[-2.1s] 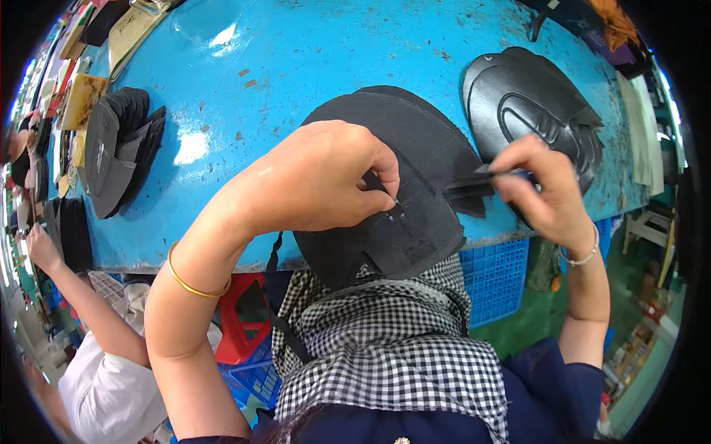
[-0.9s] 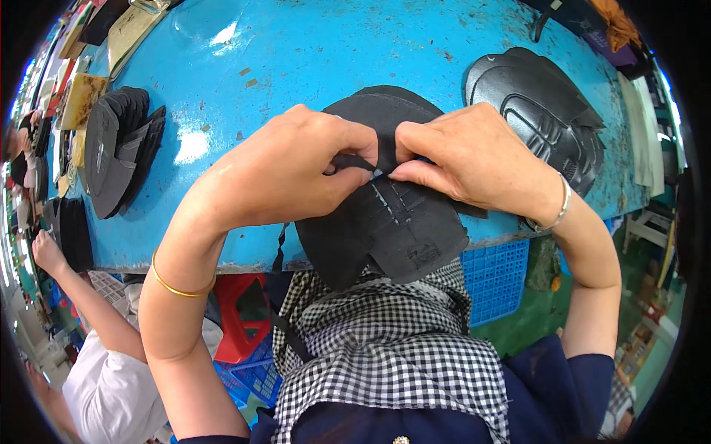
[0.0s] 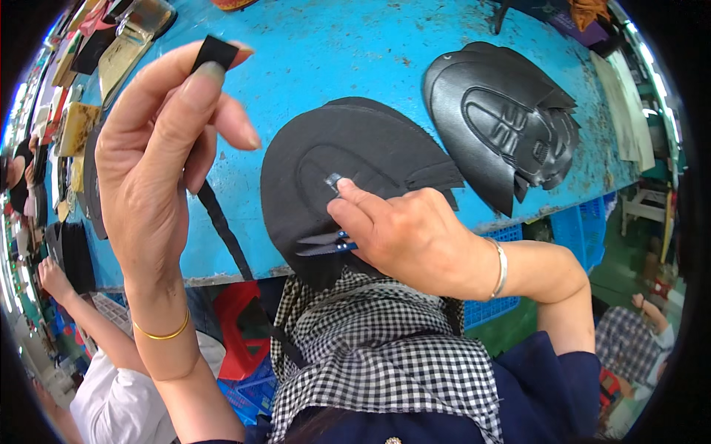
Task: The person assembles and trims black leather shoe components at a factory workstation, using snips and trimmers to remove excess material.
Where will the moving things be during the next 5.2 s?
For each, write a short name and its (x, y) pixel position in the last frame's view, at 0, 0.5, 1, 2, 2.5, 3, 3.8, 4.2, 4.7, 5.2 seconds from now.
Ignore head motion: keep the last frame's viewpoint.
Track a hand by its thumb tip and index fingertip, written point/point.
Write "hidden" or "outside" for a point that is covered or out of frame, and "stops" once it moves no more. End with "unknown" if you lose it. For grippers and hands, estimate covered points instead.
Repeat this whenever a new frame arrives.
blue-handled thread snips: (336, 243) (587, 116) (470, 155) (368, 178) (367, 160) (332, 236) (586, 108) (455, 152) (402, 207) (373, 160)
long black tape strip: (216, 54) (322, 195) (347, 194) (324, 173) (318, 168) (256, 63) (335, 195) (342, 190) (315, 179) (321, 172)
black leather shoe upper: (350, 189) (519, 134) (497, 114) (497, 114) (497, 114) (497, 114) hidden hidden hidden hidden
left hand: (191, 78)/(226, 46) (345, 207)/(338, 200) (351, 204)/(351, 198) (326, 184)/(322, 173) (327, 175)/(324, 165) (230, 82)/(255, 65) (346, 210)/(345, 201) (354, 206)/(355, 197) (328, 189)/(316, 175) (321, 184)/(317, 173)
right hand: (363, 226)/(352, 207) (587, 126)/(575, 115) (464, 165)/(461, 153) (387, 181)/(379, 168) (368, 178)/(378, 151) (358, 228)/(360, 209) (578, 108)/(563, 99) (449, 162)/(443, 149) (411, 200)/(406, 189) (373, 174)/(386, 147)

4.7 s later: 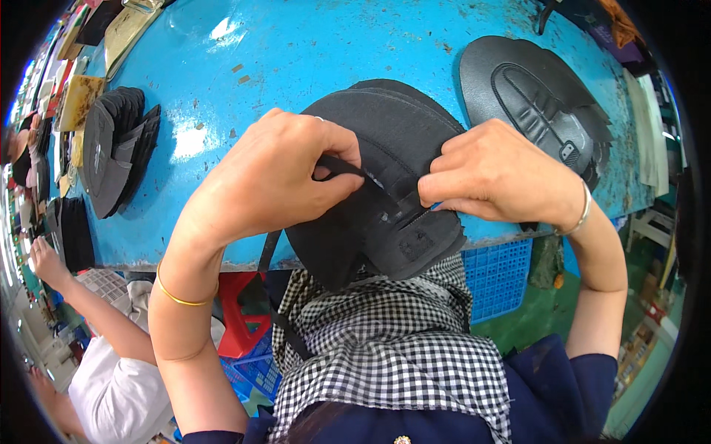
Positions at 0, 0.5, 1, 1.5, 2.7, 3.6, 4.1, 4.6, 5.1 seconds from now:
blue-handled thread snips: (433, 208) (410, 153) (363, 237) (356, 246) (523, 180) (402, 163) (340, 242) (332, 241) (600, 100)
long black tape strip: (340, 166) (347, 159) (311, 80) (250, 33) (371, 189) (342, 173) (236, 164) (308, 304) (346, 265)
black leather shoe upper with orange stitching: hidden hidden hidden hidden (375, 192) (375, 192) (375, 192) (375, 192) (537, 116)
left hand: (354, 179)/(342, 162) (346, 173)/(343, 159) (294, 91)/(311, 84) (219, 52)/(247, 41) (377, 203)/(370, 188) (349, 181)/(343, 168) (232, 166)/(238, 162) (331, 282)/(330, 290) (346, 251)/(340, 251)
right hand: (443, 202)/(440, 189) (408, 170)/(425, 140) (400, 217)/(404, 205) (385, 238)/(389, 215) (515, 179)/(515, 163) (402, 181)/(416, 151) (370, 235)/(383, 212) (373, 236)/(374, 217) (600, 108)/(595, 129)

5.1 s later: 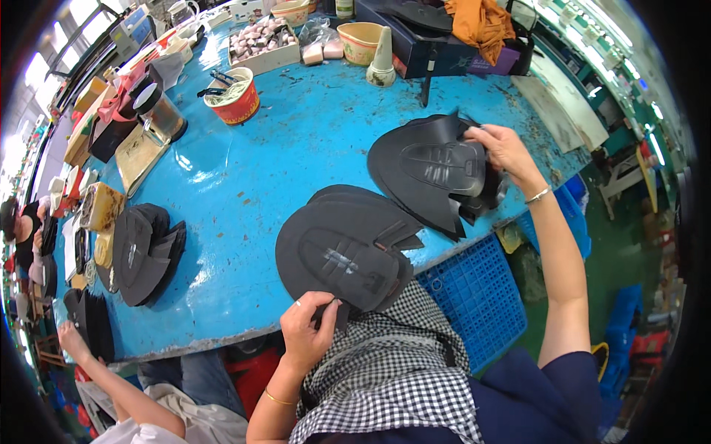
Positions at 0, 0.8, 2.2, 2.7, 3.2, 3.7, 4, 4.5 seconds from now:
blue-handled thread snips: (471, 124) (470, 110) (246, 393) (283, 398) (319, 401) (353, 402) (362, 352) (411, 198)
long black tape strip: (338, 312) (334, 317) (229, 443) (255, 263) outside (326, 414) (326, 364) (312, 272)
left hand: (335, 303)/(330, 303) (320, 317)/(330, 307) outside (254, 388)/(252, 381) (252, 378)/(258, 373) (340, 429)/(319, 398) (325, 379)/(319, 372) (328, 282)/(326, 278)
right hand: (473, 130)/(477, 146) (459, 112)/(450, 117) (235, 408)/(239, 396) unknown

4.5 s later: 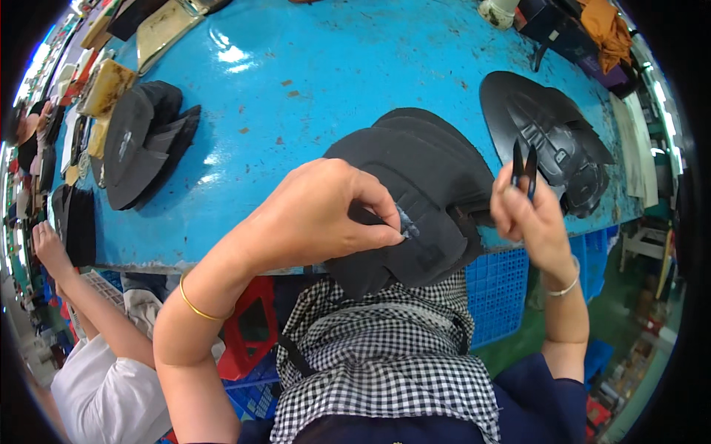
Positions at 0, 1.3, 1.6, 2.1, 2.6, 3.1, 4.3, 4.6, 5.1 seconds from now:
blue-handled thread snips: (524, 174) (418, 195) (407, 178) (376, 257) (442, 229) (504, 201) (408, 228) (372, 258) (440, 228)
long black tape strip: (367, 216) (377, 193) (372, 185) (345, 106) (356, 177) (392, 207) (352, 135) (329, 62) (385, 195)
black leather shoe upper: (398, 213) (398, 213) (398, 213) (398, 213) (521, 115) (518, 131) (518, 131) (518, 131) hidden
black leather shoe upper with orange stitching: hidden hidden hidden hidden (404, 210) (404, 210) (404, 210) (404, 210) (533, 126)
left hand: (385, 237)/(383, 230) (372, 198)/(368, 186) (369, 193)/(365, 181) (324, 114)/(335, 108) (398, 193)/(394, 178) (397, 220)/(395, 207) (368, 155)/(370, 150) (298, 78)/(315, 61) (406, 217)/(400, 208)
right hand: (503, 191)/(496, 190) (427, 199)/(428, 180) (404, 192)/(418, 166) (409, 242)/(400, 221) (567, 151)/(560, 120) (496, 203)/(495, 187) (421, 228)/(421, 204) (399, 251)/(401, 229) (587, 158)/(577, 134)

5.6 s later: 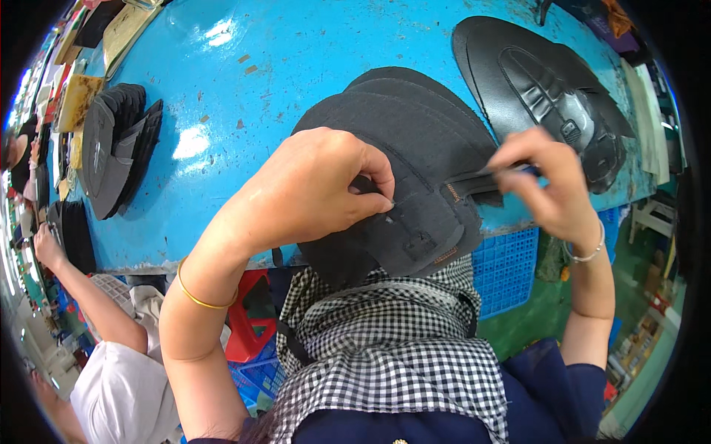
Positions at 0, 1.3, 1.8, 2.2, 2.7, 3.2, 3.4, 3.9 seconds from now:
blue-handled thread snips: (513, 172) (415, 154) (403, 211) (504, 209) (592, 209) (590, 151) (514, 189) (455, 203)
long black tape strip: (366, 185) (342, 149) (296, 62) (364, 129) (302, 65) (396, 195) (398, 191) (381, 166)
black leather shoe upper: (383, 189) (383, 189) (372, 184) (427, 216) (478, 214) (546, 107) stops
left hand: (376, 200)/(377, 187) (355, 164)/(350, 153) (272, 84)/(289, 68) (392, 139)/(384, 131) (285, 92)/(284, 76) (405, 213)/(406, 203) (408, 205)/(405, 192) (390, 181)/(380, 166)
right hand: (506, 177)/(502, 156) (411, 179)/(424, 145) (402, 204)/(402, 184) (544, 211)/(543, 187) (562, 205)/(561, 190) (586, 162)/(585, 136) (509, 192)/(509, 177) (463, 205)/(465, 196)

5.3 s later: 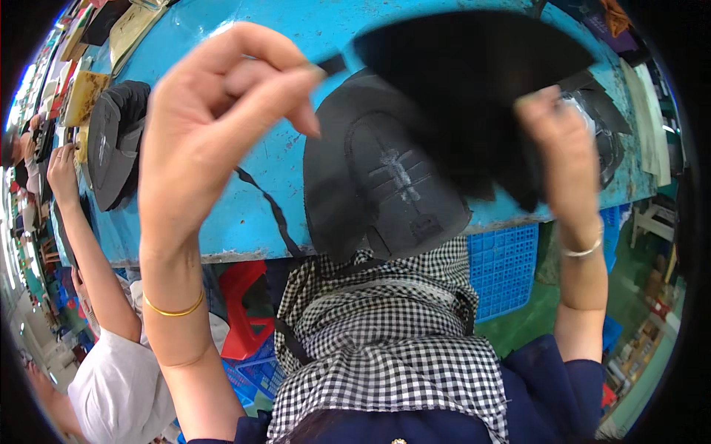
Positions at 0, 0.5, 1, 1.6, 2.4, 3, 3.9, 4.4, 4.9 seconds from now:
blue-handled thread snips: hidden (568, 130) (439, 204) (433, 147) (432, 168) (537, 156) (437, 151) (401, 213) hidden
long black tape strip: (329, 67) (393, 165) (374, 147) (377, 144) (305, 11) (397, 171) (371, 148) (359, 78) (334, 116)
black leather shoe upper with orange stitching: (478, 89) (538, 96) (538, 96) (538, 96) (538, 96) hidden hidden hidden hidden
black leather shoe upper: (387, 178) (387, 178) (387, 178) (387, 178) (384, 156) (524, 87) (524, 87) (524, 87) hidden
black leather shoe upper: hidden hidden hidden hidden hidden (403, 170) (403, 170) (403, 170) (510, 77)
left hand: (298, 78)/(304, 68) (398, 184)/(397, 174) (383, 158)/(374, 142) (380, 155)/(377, 144) (251, 34)/(273, 16) (400, 187)/(397, 175) (372, 158)/(370, 144) (343, 82)/(351, 80) (358, 131)/(365, 111)
right hand: (524, 137)/(509, 102) (566, 144)/(558, 125) (462, 195)/(466, 187) (438, 159)/(447, 137) (433, 173)/(436, 147) (531, 161)/(528, 148) (441, 165)/(451, 143) (417, 210)/(416, 184) (572, 127)/(562, 94)

